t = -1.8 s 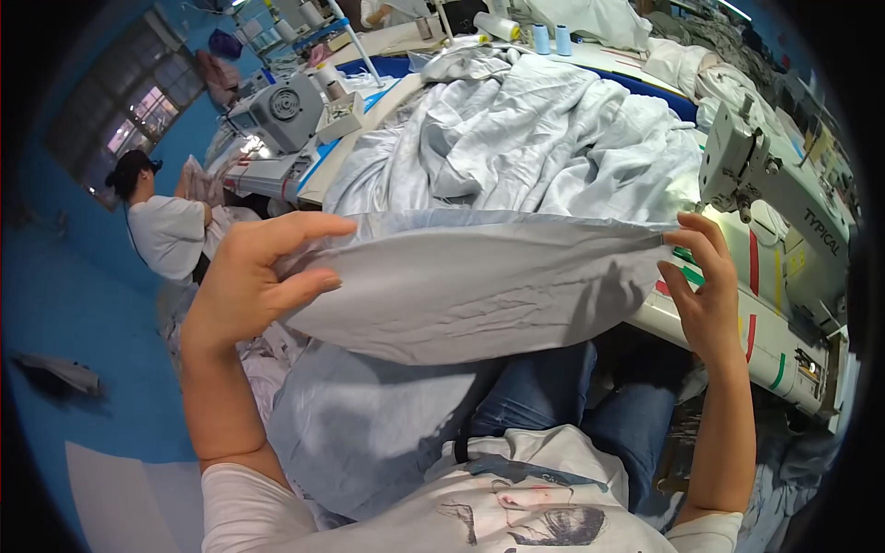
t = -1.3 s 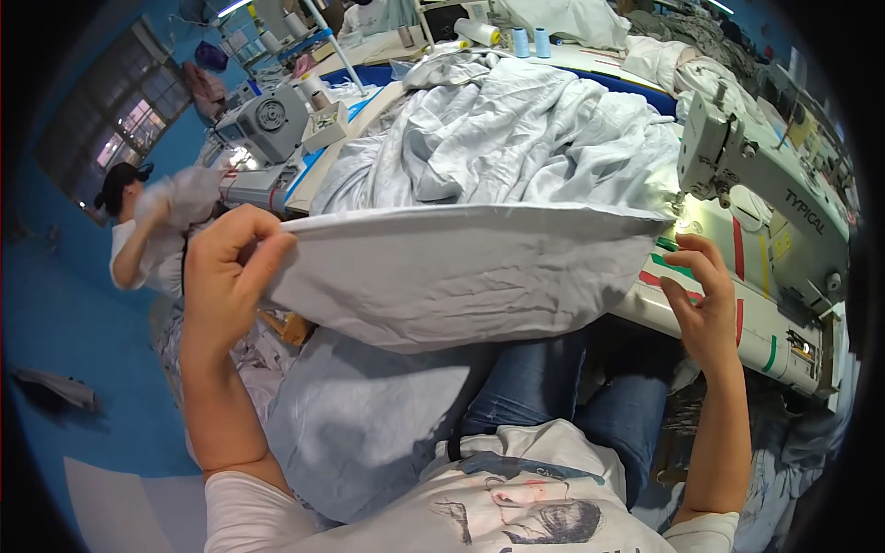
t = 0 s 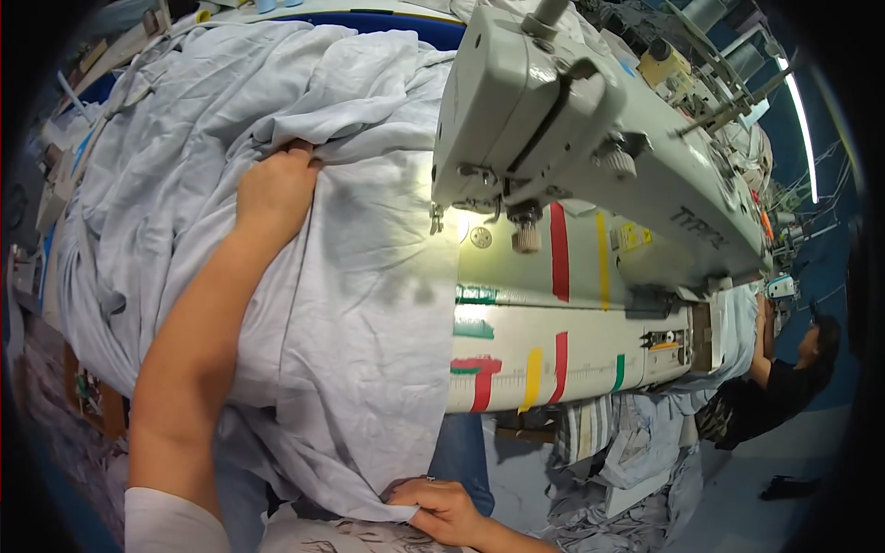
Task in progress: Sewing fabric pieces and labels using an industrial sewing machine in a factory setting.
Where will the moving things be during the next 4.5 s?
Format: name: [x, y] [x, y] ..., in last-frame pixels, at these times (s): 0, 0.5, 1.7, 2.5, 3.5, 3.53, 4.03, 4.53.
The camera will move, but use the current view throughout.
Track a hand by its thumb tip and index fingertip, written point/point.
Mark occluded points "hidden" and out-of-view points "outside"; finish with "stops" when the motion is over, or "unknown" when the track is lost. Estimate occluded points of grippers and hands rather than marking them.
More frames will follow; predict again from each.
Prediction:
large light gray-blue fabric cover: [311, 249] [308, 230] [274, 280] [220, 315] [147, 485] [164, 497] [265, 311] [190, 450]
left hand: [315, 164]/[302, 158] [322, 116]/[312, 117] [256, 296]/[257, 228] [130, 460]/[107, 456] outside outside [185, 490]/[170, 470] outside
right hand: [405, 511]/[389, 500] [415, 488]/[402, 479] [471, 430]/[452, 417] [713, 324]/[698, 327] [210, 504]/[202, 448] [243, 540]/[222, 463] [609, 404]/[623, 368] outside

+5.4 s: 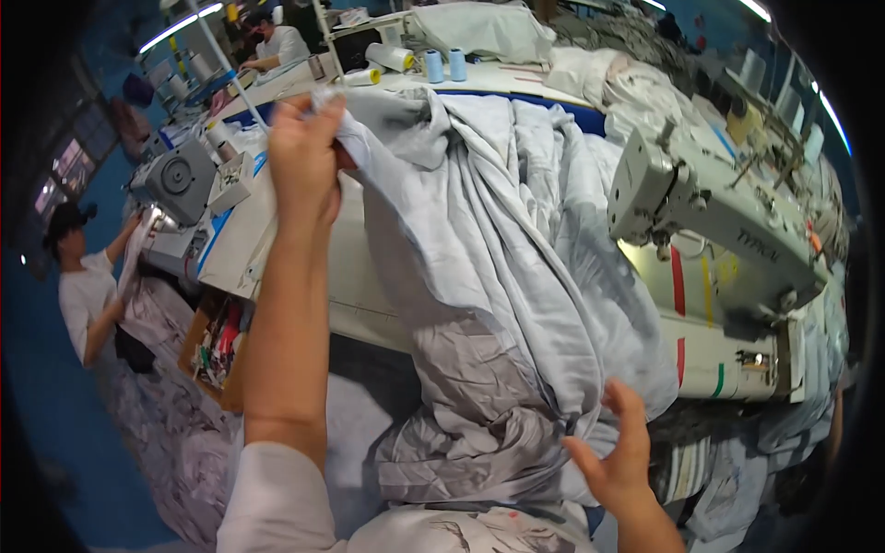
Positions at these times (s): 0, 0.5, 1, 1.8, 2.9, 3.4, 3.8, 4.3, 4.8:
large light gray-blue fabric cover: [498, 276] [495, 288] [490, 287] [487, 286] [491, 350] [469, 334] [505, 306] [508, 313] [503, 315]
left hand: [338, 99]/[328, 96] [336, 79]/[342, 56] [336, 71]/[339, 56] [253, 91]/[258, 90] [532, 204]/[525, 181] unknown
right hand: [568, 443]/[609, 384] [531, 374]/[556, 317] [517, 372]/[533, 344] [579, 372]/[584, 376] [547, 247]/[551, 255] [438, 150]/[442, 169] [684, 325]/[679, 311] [607, 414]/[613, 415] [606, 422]/[610, 421]

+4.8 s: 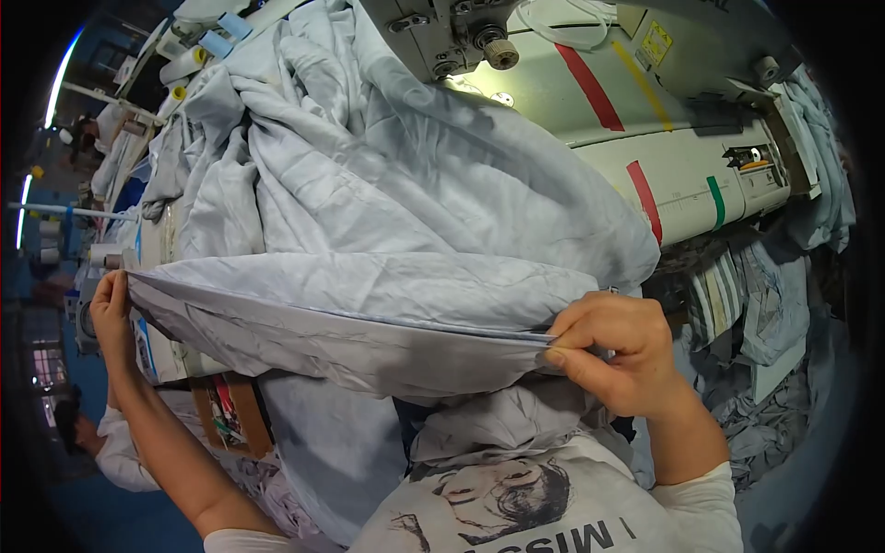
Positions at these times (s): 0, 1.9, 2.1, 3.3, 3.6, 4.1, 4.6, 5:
large light gray-blue fabric cover: [387, 249] [297, 298] [311, 268] [376, 236] [421, 229] [485, 299] [327, 327] [398, 267]
right hand: [557, 355]/[563, 353] [365, 459]/[339, 445] [360, 408]/[358, 403] [577, 295]/[586, 294] [575, 284]/[586, 283] [574, 201]/[589, 197] [793, 194]/[782, 202] [564, 351]/[581, 337]

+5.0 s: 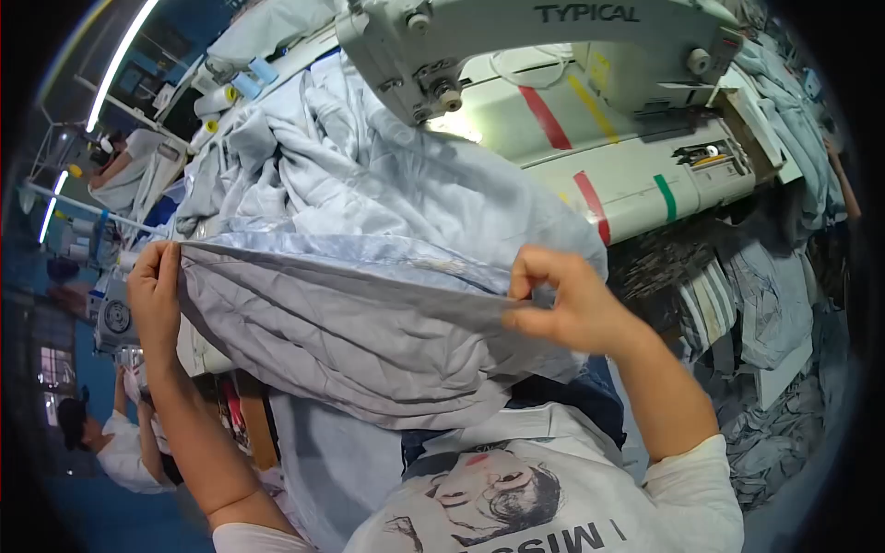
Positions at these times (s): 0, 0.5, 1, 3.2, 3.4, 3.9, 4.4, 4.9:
large light gray-blue fabric cover: [380, 256] [384, 255] [376, 240] [220, 259] [221, 273] [267, 281] [271, 335] [349, 255]
left hand: [170, 243]/[178, 253] [169, 260]/[178, 265] [154, 272]/[164, 280] unknown
right hand: [512, 323]/[526, 309] [519, 310]/[522, 308] [566, 316]/[572, 310] [255, 374]/[236, 355] [259, 397]/[231, 383] [292, 363]/[283, 351] [337, 324]/[322, 317] [514, 360]/[500, 354]

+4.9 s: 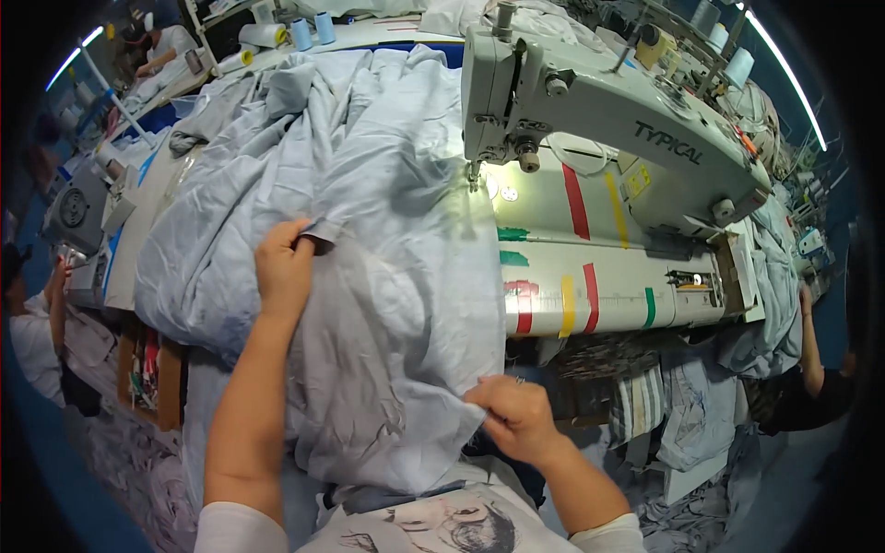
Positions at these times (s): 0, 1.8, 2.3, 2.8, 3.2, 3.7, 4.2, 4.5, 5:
large light gray-blue fabric cover: [353, 256] [287, 219] [193, 386] [332, 293] [342, 249] [348, 217] [351, 209] [301, 191] [243, 308]
right hand: [479, 411]/[470, 403] [485, 279]/[475, 262] [417, 372]/[385, 304] [523, 468]/[506, 461] [503, 466]/[487, 453] [491, 384]/[482, 363] [496, 294]/[491, 284] [485, 283]/[481, 262] [420, 381]/[398, 353]

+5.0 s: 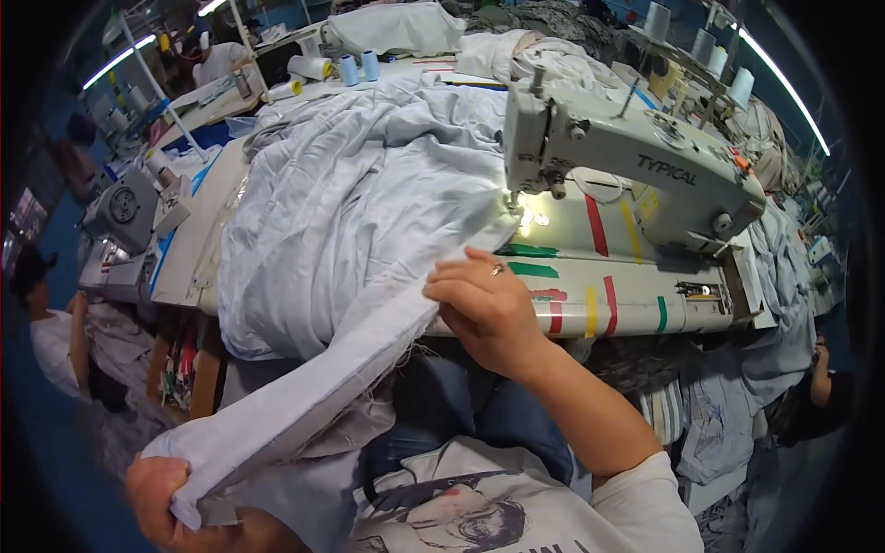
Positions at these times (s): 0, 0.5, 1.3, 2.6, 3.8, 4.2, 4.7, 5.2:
large light gray-blue fabric cover: [353, 249] [409, 223] [428, 185] [406, 240] [433, 289] [433, 276] [425, 255] [429, 214]
left hand: [191, 479]/[163, 455] [401, 244]/[403, 236] [432, 154]/[435, 152] [506, 413]/[520, 388] [506, 426]/[520, 407] [424, 307]/[404, 274] [378, 221]/[365, 216] [386, 160]/[379, 154]
right hand: [449, 315]/[436, 291] [512, 385]/[514, 376] [502, 275]/[504, 269] [404, 382]/[403, 367] [537, 420]/[535, 407] [538, 430]/[535, 423] [518, 428]/[514, 423] [523, 383]/[518, 374]

